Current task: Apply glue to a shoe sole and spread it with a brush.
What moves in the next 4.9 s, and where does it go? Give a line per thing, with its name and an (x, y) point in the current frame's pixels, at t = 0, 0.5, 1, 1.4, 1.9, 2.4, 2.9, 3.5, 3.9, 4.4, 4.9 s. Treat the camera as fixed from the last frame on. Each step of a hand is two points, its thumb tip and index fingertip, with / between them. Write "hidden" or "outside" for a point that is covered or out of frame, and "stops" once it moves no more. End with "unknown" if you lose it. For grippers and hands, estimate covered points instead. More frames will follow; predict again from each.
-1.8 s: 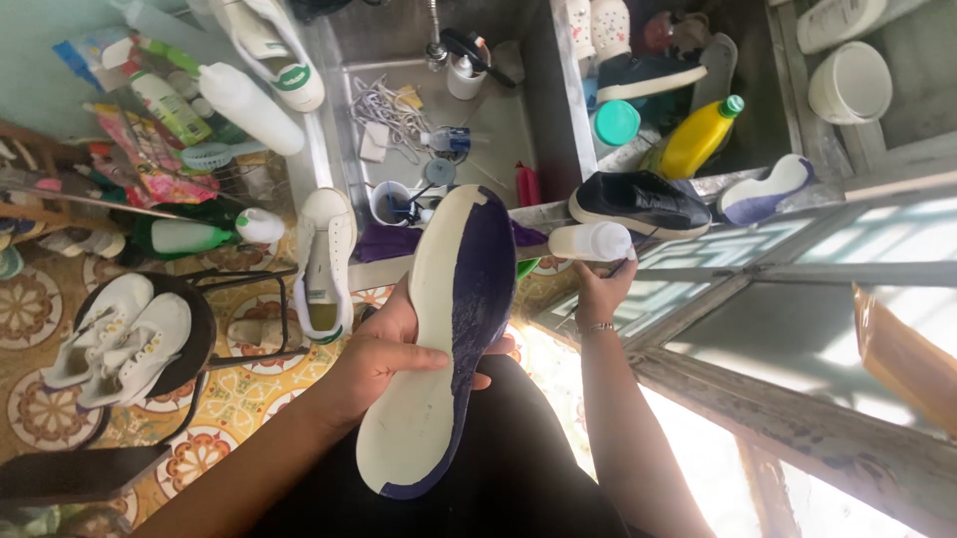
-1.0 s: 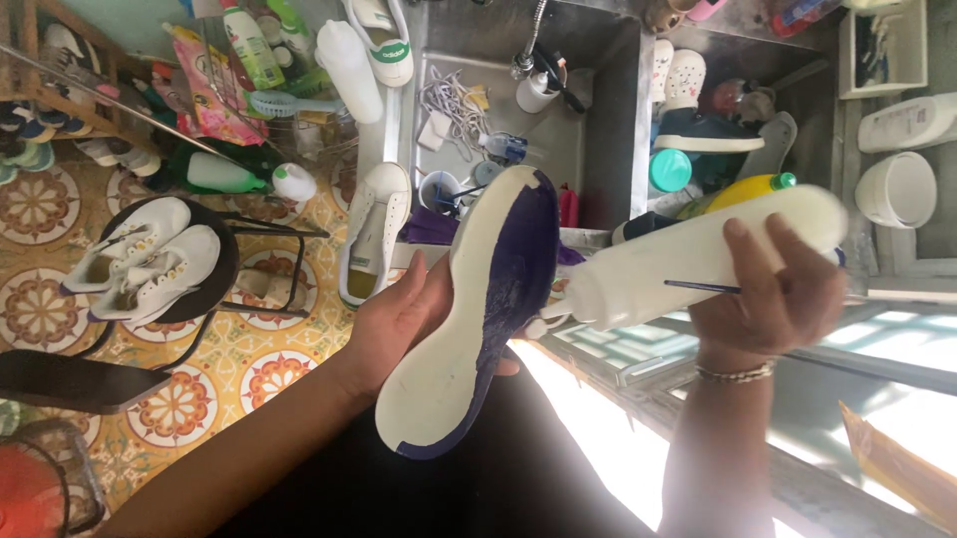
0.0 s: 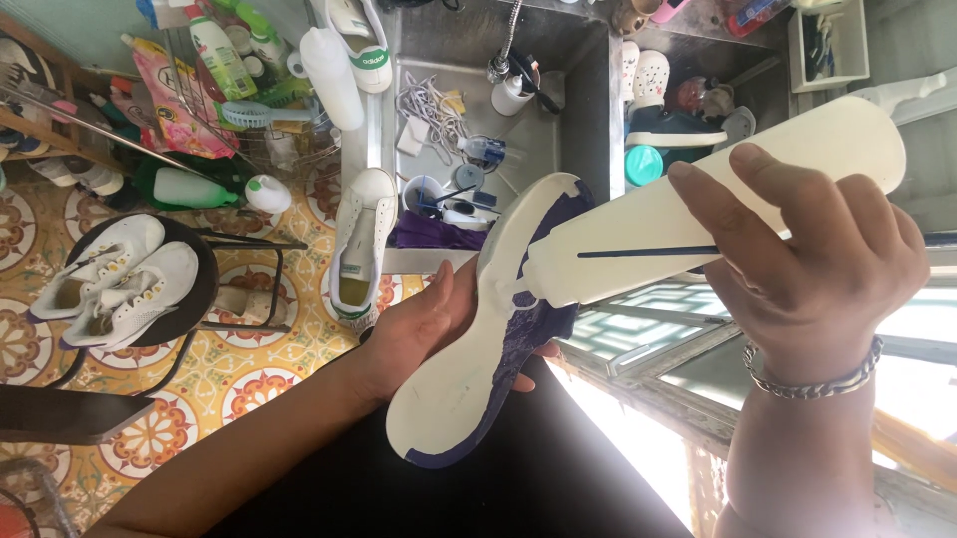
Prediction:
white and purple shoe sole: (490, 318) (493, 310) (485, 308) (479, 315) (490, 313) (499, 309) (517, 317) (521, 324) stops
white glue squeeze bottle: (710, 208) (689, 227) (652, 225) (623, 261) (621, 270) (651, 260) stops
thin blue paintbrush: (763, 248) (748, 239) hidden hidden hidden (648, 374) (716, 360) (696, 335) (693, 343) (717, 340) (722, 360)
left hand: (448, 258)/(531, 247) (446, 255)/(530, 245) (433, 264)/(513, 250) (419, 265)/(493, 261) (438, 260)/(509, 271) (469, 264)/(531, 289) (488, 266)/(549, 292) (493, 277)/(553, 311) stops
right hand: (717, 224)/(683, 159) (724, 234)/(698, 174) (594, 269)/(633, 228) (578, 269)/(613, 254) (576, 271)/(607, 268) (643, 369)/(639, 361) (649, 342)/(686, 349) (642, 311)/(665, 319) (642, 322)/(668, 330) (671, 305)/(699, 323) (680, 326)/(709, 344)

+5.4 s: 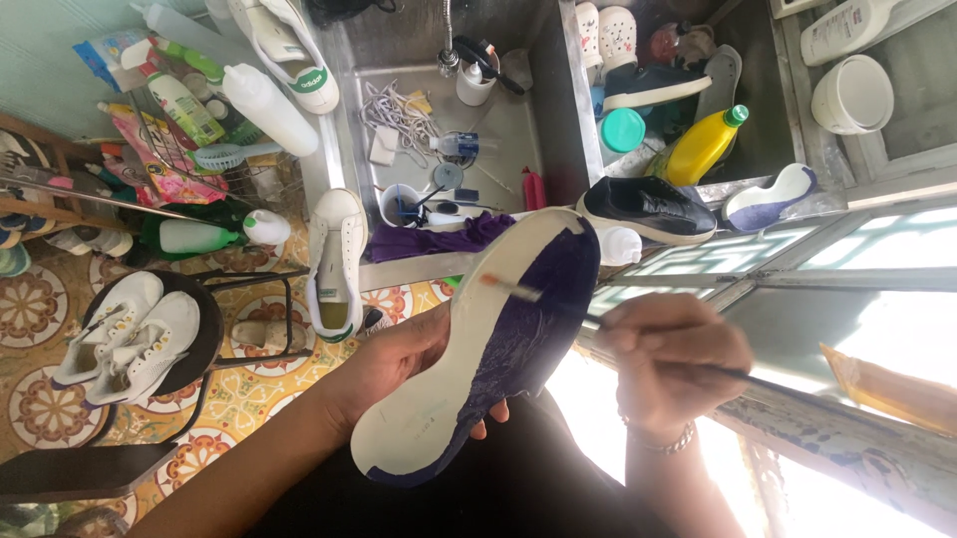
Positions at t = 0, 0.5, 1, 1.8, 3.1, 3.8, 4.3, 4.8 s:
white and purple shoe sole: (484, 347) (483, 347) (477, 340) (472, 316) (429, 283) (383, 279) (340, 293) (341, 287)
thin blue paintbrush: (673, 347) (686, 333) (662, 327) (658, 364) (552, 360) (495, 351) (445, 360) (417, 360)
left hand: (444, 297)/(512, 323) (448, 302)/(513, 334) (438, 296)/(499, 305) (429, 287)/(487, 286) (383, 267)/(435, 244) (337, 263)/(397, 254) (288, 271)/(358, 269) (291, 271)/(353, 257)
right hand: (624, 334)/(651, 342) (632, 296)/(665, 312) (624, 291)/(655, 308) (595, 333)/(629, 344) (507, 350)/(531, 353) (451, 333)/(470, 344) (413, 341)/(432, 349) (406, 344)/(413, 354)

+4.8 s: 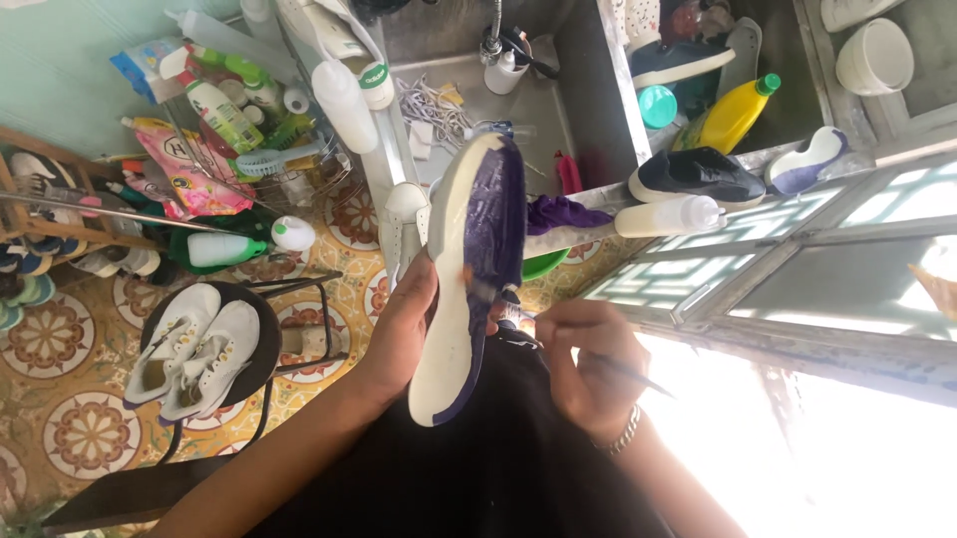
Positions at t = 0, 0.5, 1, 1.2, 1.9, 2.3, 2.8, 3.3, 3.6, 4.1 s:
white and purple shoe sole: (468, 276) (488, 260) (538, 259) (552, 253) (584, 245) (584, 269) (579, 266) (561, 252) (520, 234) (541, 171)
white glue squeeze bottle: (668, 217) (668, 217) (668, 217) (668, 217) (668, 217) (668, 217) (668, 217) (662, 228) (695, 227) (819, 127)
thin blue paintbrush: (568, 336) (608, 327) (684, 312) (704, 290) (729, 283) (909, 253) (759, 260) (748, 237) (739, 219) (826, 157)
left hand: (427, 264)/(471, 248) (446, 257)/(480, 237) (504, 258)/(529, 231) (521, 252)/(532, 217) (560, 246)/(568, 213) (564, 259)/(577, 241) (560, 272)/(568, 250) (504, 264)/(557, 228) (458, 255)/(500, 206) (472, 181)/(527, 127)
right hand: (550, 323)/(567, 330) (585, 313)/(609, 324) (627, 276)/(658, 284) (671, 279)/(702, 286) (696, 273)/(725, 277) (880, 228)/(914, 226) (720, 254)/(744, 233) (621, 233)/(650, 217) (674, 211)/(699, 186) (782, 110)/(747, 85)

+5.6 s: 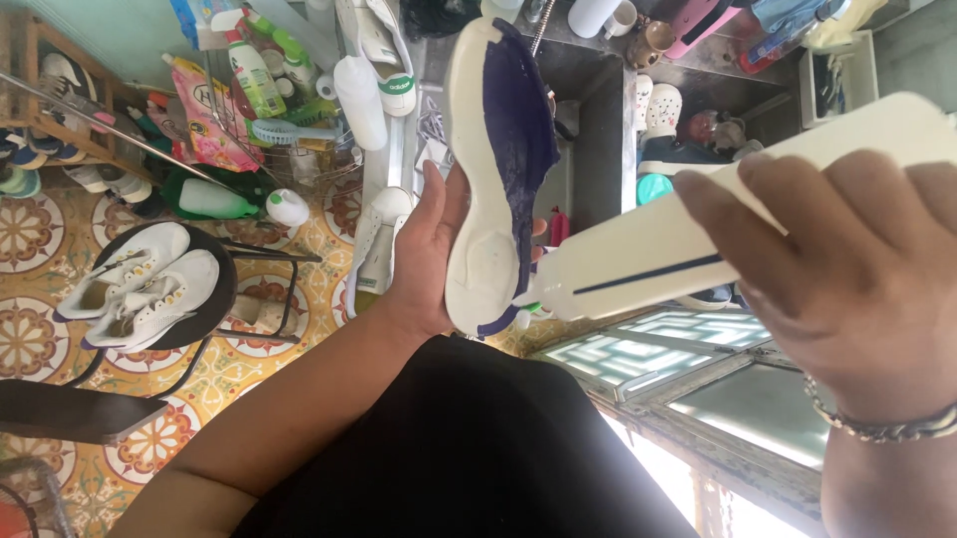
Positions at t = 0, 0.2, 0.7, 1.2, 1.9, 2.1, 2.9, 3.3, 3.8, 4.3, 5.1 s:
white and purple shoe sole: (496, 176) (498, 175) (488, 178) (450, 173) (485, 233) (484, 234) (501, 251) (499, 256) (494, 242) (490, 245) (503, 253)
white glue squeeze bottle: (733, 214) (710, 241) (661, 288) (629, 278) (627, 300) (623, 300) (635, 291) stops
thin blue paintbrush: (755, 251) (745, 268) (742, 277) hidden hidden hidden (665, 377) (660, 366) (610, 381) (624, 382) (615, 366)
left hand: (427, 166)/(503, 142) (434, 162)/(506, 138) (428, 166)/(499, 153) (393, 164)/(457, 147) (427, 216)/(491, 209) (427, 220)/(487, 212) (458, 231)/(512, 231) (459, 238)/(514, 239) (456, 243)/(490, 220) (457, 246)/(489, 223) (436, 240)/(503, 225)
right hand: (716, 205)/(696, 174) (711, 232)/(671, 199) (645, 290)/(662, 254) (595, 313)/(625, 277) (587, 290)/(614, 290) (582, 312)/(636, 302) (607, 360)/(641, 362) (607, 335)/(631, 344) (566, 353)/(595, 362) (586, 344)/(607, 359) (577, 339)/(602, 349)

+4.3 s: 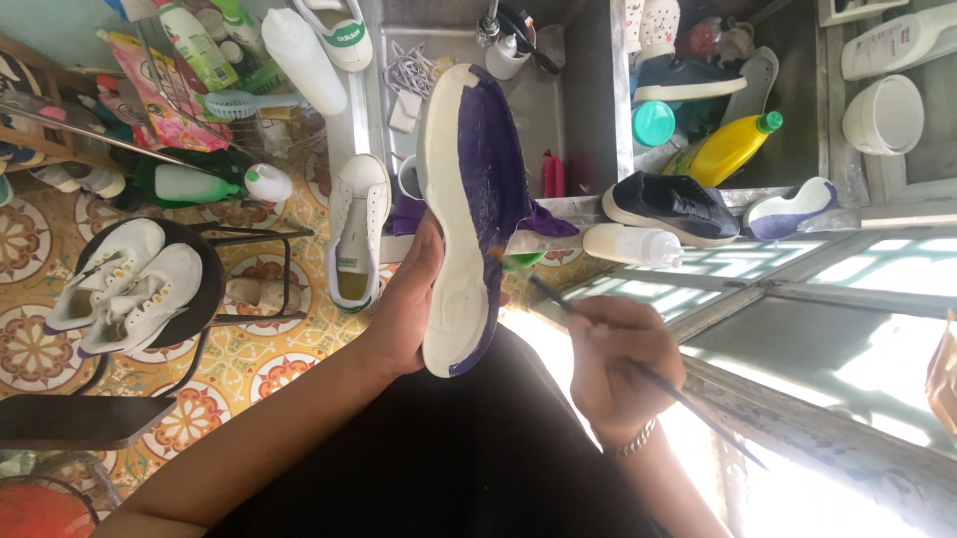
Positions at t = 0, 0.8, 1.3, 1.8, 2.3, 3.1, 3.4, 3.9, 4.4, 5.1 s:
white and purple shoe sole: (470, 220) (484, 228) (491, 226) (489, 221) (489, 205) (467, 181) (468, 182) (453, 181) (447, 182) (475, 231)
thin blue paintbrush: (625, 356) (615, 338) (597, 363) (594, 364) (606, 343) (584, 368) (590, 359) (632, 350) (640, 354) (656, 345)
left hand: (431, 227)/(467, 193) (407, 223)/(481, 196) (405, 221)/(489, 202) (407, 218)/(486, 195) (403, 205)/(482, 180) (387, 194)/(468, 162) (387, 192)/(470, 162) (388, 202)/(462, 164) (386, 202)/(455, 167) (420, 213)/(500, 227)
right hand: (582, 317)/(605, 333) (573, 313)/(600, 322) (557, 336)/(583, 347) (569, 345)/(597, 351) (576, 323)/(603, 328) (548, 356)/(578, 355) (547, 347)/(574, 346) (579, 336)/(608, 337) (566, 349)/(597, 350) (570, 338)/(597, 344)

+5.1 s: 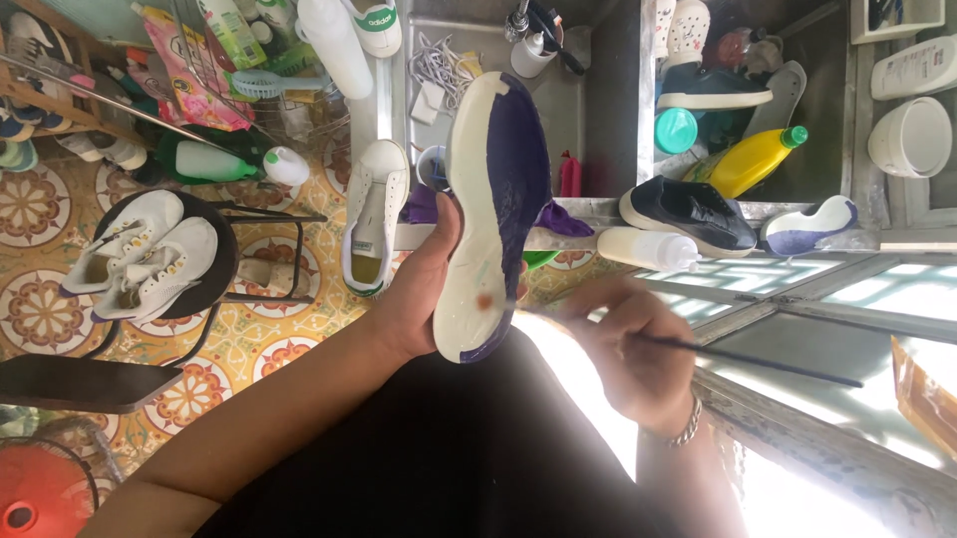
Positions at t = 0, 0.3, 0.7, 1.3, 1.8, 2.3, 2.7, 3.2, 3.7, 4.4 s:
white and purple shoe sole: (490, 217) (483, 210) (491, 217) (500, 228) (507, 223) (512, 223) (510, 218) (495, 217) (468, 200) (464, 196)
thin blue paintbrush: (665, 342) (597, 390) (606, 372) (605, 366) (638, 340) (641, 319) (640, 297) (611, 314) (641, 377) (611, 380)
left hand: (438, 194)/(516, 215) (433, 198)/(508, 217) (442, 202)/(519, 218) (438, 206)/(511, 198) (442, 216)/(507, 199) (453, 222)/(511, 188) (450, 223)/(503, 189) (441, 216)/(503, 184) (417, 188)/(487, 210) (416, 187)/(485, 184)
right hand: (579, 331)/(606, 338) (543, 363)/(560, 378) (551, 331)/(575, 342) (550, 346)/(575, 358) (594, 300)/(613, 322) (594, 273)/(613, 299) (599, 245)/(611, 266) (566, 270)/(573, 289) (566, 360)/(589, 372) (564, 345)/(585, 365)

